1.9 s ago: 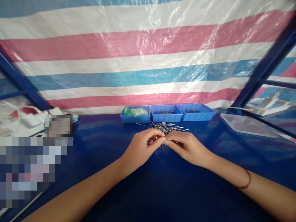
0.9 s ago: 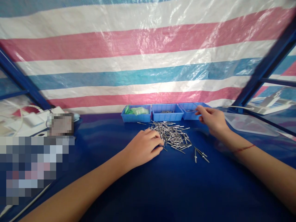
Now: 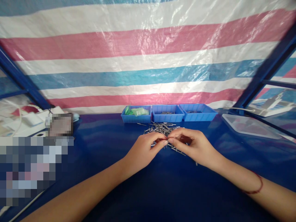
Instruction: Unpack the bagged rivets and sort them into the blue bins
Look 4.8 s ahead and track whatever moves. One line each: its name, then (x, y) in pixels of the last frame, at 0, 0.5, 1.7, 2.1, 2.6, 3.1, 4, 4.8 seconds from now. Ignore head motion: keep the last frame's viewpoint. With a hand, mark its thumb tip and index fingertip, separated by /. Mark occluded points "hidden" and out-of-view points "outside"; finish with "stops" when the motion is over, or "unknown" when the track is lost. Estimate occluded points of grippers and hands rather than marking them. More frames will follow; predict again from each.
silver blind rivet: hidden hidden hidden (169, 141) (170, 142) (169, 141) (167, 135) hidden
left hand: (167, 142)/(169, 142) (168, 142)/(170, 144) (164, 145)/(164, 146) (166, 141)/(166, 144) (170, 144)/(168, 144) (168, 141)/(167, 142) (162, 137)/(163, 138) (166, 148)/(164, 149)
right hand: (170, 140)/(168, 140) (170, 139)/(167, 139) (175, 128)/(172, 128) (169, 145)/(167, 147) (168, 148)/(169, 153) (167, 145)/(166, 150) (171, 138)/(170, 140) (186, 115)/(186, 117)

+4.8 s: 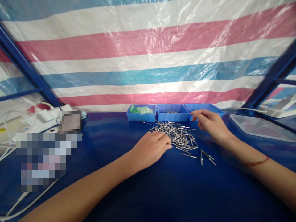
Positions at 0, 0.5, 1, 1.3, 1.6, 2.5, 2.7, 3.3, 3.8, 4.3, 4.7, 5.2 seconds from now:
silver blind rivet: hidden hidden hidden hidden hidden hidden hidden (174, 149) (172, 142) (173, 140) (172, 138) (173, 134)
left hand: (171, 146)/(169, 148) (166, 133)/(168, 135) (175, 142)/(174, 141) (174, 141)/(175, 142) (174, 142)/(173, 142) (171, 148)/(170, 145) (170, 148)/(168, 146) (172, 149)/(171, 147) (171, 142)/(172, 142) (171, 140)/(172, 140) (171, 138)/(170, 138) (167, 136)/(169, 138)
right hand: (192, 115)/(192, 116) (172, 141)/(172, 145) (177, 136)/(177, 140) (177, 137)/(176, 138) (176, 138)/(176, 140) (206, 106)/(206, 112) (199, 110)/(197, 116) (176, 138)/(176, 143) (172, 145)/(170, 147) (170, 145)/(169, 145) (171, 143)/(170, 142) (176, 138)/(174, 137)

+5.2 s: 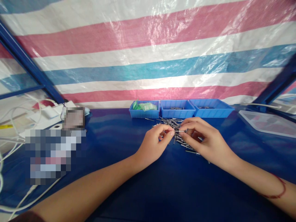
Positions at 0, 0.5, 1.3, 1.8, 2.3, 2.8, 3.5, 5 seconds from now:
silver blind rivet: hidden hidden (170, 127) (177, 131) (178, 132) (207, 108) hidden hidden
silver blind rivet: hidden hidden hidden hidden hidden hidden (177, 134) (184, 128)
left hand: (173, 133)/(174, 135) (167, 136)/(169, 135) (165, 129)/(170, 128) (172, 134)/(179, 134) (176, 136)/(177, 129) (174, 144)/(175, 143) (177, 137)/(177, 134) (176, 136)/(176, 130)
right hand: (182, 135)/(180, 134) (212, 103)/(211, 111) (181, 132)/(180, 134) (181, 134)/(178, 134) (181, 134)/(179, 137) (212, 104)/(209, 107) (180, 140)/(177, 142) (185, 125)/(189, 133)

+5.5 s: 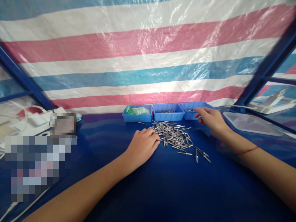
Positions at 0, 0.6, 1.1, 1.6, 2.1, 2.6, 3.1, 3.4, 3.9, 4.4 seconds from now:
silver blind rivet: hidden (167, 134) (169, 135) (176, 114) hidden hidden hidden hidden hidden hidden
silver blind rivet: hidden hidden hidden hidden (169, 147) (168, 145) (166, 135) (167, 135) (166, 135) (194, 105)
left hand: (159, 141)/(159, 142) (165, 134)/(168, 138) (167, 139)/(168, 139) (166, 140)/(164, 131) (168, 148)/(167, 147) (166, 145)/(163, 145) (161, 135)/(161, 139) (163, 136)/(164, 140) (166, 137)/(166, 138) (170, 147)/(173, 144)
right hand: (194, 109)/(195, 114) (171, 137)/(170, 138) (173, 137)/(169, 137) (182, 118)/(181, 123) (194, 108)/(193, 111) (175, 131)/(173, 135) (171, 137)/(169, 137) (171, 135)/(169, 136) (172, 137)/(171, 139) (192, 109)/(193, 114)

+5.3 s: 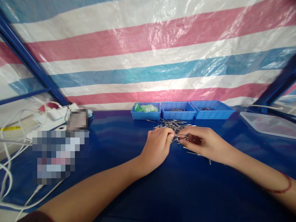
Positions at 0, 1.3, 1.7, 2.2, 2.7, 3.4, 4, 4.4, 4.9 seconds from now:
silver blind rivet: (176, 136) (176, 133) (205, 105) hidden hidden hidden hidden hidden hidden
silver blind rivet: hidden hidden hidden hidden (178, 132) (181, 132) (206, 108) hidden hidden
left hand: (172, 135)/(174, 137) (176, 136)/(176, 135) (177, 144)/(173, 136) (171, 138)/(170, 140) (175, 133)/(176, 134) (175, 134)/(177, 134) (172, 146)/(170, 141) (174, 145)/(171, 146) (175, 131)/(175, 134)
right hand: (181, 141)/(177, 140) (182, 135)/(180, 136) (204, 110)/(205, 114) (200, 114)/(198, 116) (181, 136)/(178, 140) (183, 136)/(182, 136) (210, 106)/(210, 111) (193, 119)/(190, 119) (183, 132)/(182, 136)

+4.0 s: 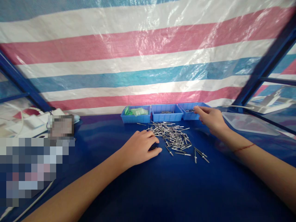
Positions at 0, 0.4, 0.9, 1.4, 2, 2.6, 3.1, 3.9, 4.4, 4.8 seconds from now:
silver blind rivet: hidden hidden (165, 134) (167, 136) (182, 118) hidden hidden hidden hidden hidden
silver blind rivet: hidden hidden hidden hidden hidden (159, 143) (165, 136) (167, 133) (174, 127) hidden
left hand: (160, 149)/(159, 144) (162, 147)/(160, 148) (161, 134)/(162, 136) (166, 140)/(167, 140) (163, 141)/(162, 133) (158, 141)/(157, 143) (164, 138)/(164, 136) (161, 135)/(162, 134) (161, 134)/(161, 129) (154, 145)/(152, 145)
right hand: (194, 108)/(194, 113) (179, 121)/(177, 121) (169, 134)/(169, 138) (169, 137)/(168, 138) (184, 115)/(183, 120) (182, 117)/(182, 121) (167, 140)/(165, 143) (169, 135)/(169, 137) (177, 125)/(177, 131) unknown

